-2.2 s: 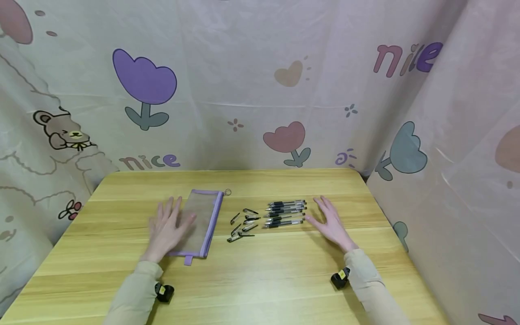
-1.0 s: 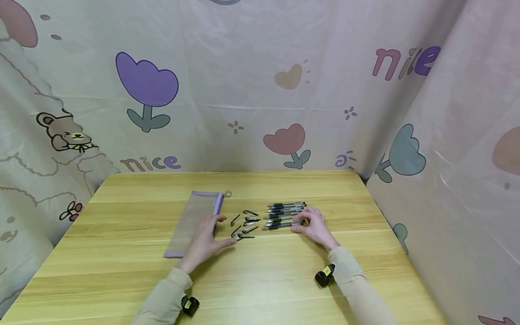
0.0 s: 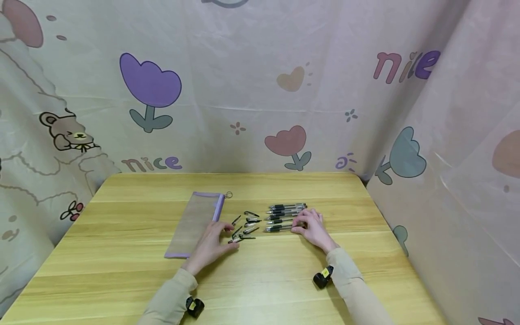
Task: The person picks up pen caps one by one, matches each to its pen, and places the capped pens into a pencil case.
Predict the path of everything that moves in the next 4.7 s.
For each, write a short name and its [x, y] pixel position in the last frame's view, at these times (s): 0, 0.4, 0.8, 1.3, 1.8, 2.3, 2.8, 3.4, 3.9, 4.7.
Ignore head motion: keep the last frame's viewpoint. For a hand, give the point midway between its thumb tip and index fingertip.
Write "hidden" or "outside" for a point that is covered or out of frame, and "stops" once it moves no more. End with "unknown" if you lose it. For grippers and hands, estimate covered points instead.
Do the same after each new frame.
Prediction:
black gel pen: [285, 228] [286, 230] [286, 230] [286, 232] [287, 232] [284, 232] [281, 233] [280, 234] stops
clear pen cap with black clip: [234, 240] [234, 240] [234, 239] [235, 240] [236, 239] [242, 236] [247, 236] [251, 237] stops
left hand: [230, 240] [231, 242] [229, 243] [229, 244] [231, 244] [236, 240] [242, 240] [245, 241] stops

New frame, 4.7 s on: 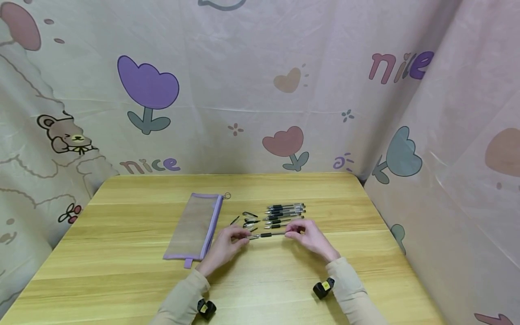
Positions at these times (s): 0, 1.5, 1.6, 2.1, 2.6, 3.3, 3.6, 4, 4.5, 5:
black gel pen: [275, 234] [271, 239] [271, 240] [271, 242] [269, 242] [269, 242] [267, 241] [266, 243] [266, 246] [266, 249]
clear pen cap with black clip: [251, 237] [250, 242] [250, 243] [250, 245] [248, 245] [248, 245] [247, 244] [246, 246] [245, 249] [245, 251]
left hand: [245, 241] [247, 245] [246, 246] [246, 248] [245, 248] [245, 249] [243, 248] [241, 250] [240, 254] [240, 255]
right hand: [280, 237] [277, 242] [276, 243] [276, 245] [274, 246] [274, 246] [272, 245] [274, 245] [278, 248] [278, 250]

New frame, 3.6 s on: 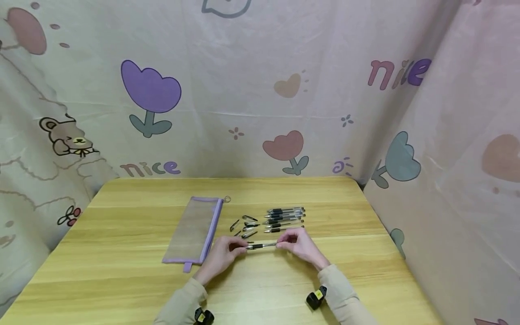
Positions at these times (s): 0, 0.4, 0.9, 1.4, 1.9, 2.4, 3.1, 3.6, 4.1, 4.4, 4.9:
right hand: [272, 248] [274, 248] [278, 252] [278, 254] [278, 255] [278, 256] [278, 254] [284, 236] [285, 233] stops

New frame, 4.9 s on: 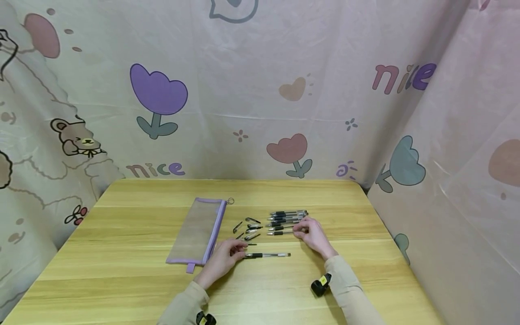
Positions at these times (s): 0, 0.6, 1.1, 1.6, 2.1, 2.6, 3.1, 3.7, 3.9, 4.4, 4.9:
left hand: [241, 253] [240, 252] [241, 253] [240, 251] [239, 247] [242, 245] [241, 245] [241, 246] [242, 247] [243, 246] [242, 241]

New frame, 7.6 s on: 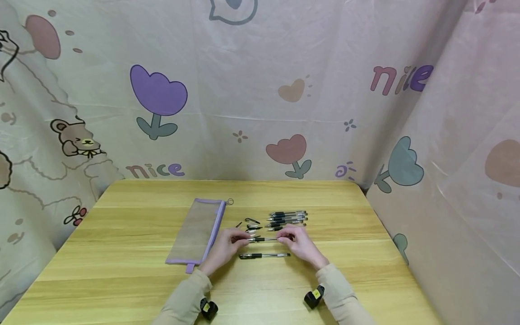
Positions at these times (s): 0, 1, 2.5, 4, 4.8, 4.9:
right hand: [272, 242] [271, 243] [279, 252] [289, 229] stops

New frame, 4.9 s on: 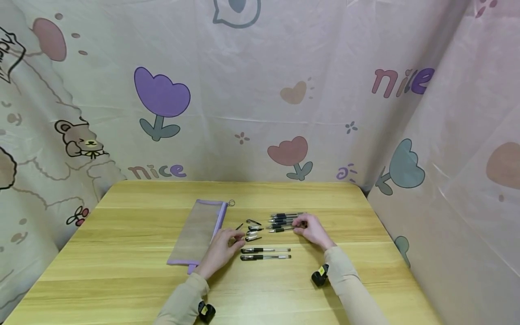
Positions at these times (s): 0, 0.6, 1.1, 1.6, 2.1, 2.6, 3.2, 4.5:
black gel pen: [288, 228] [288, 229] [288, 229] [291, 231] [295, 234] [296, 235] [295, 233] [288, 235]

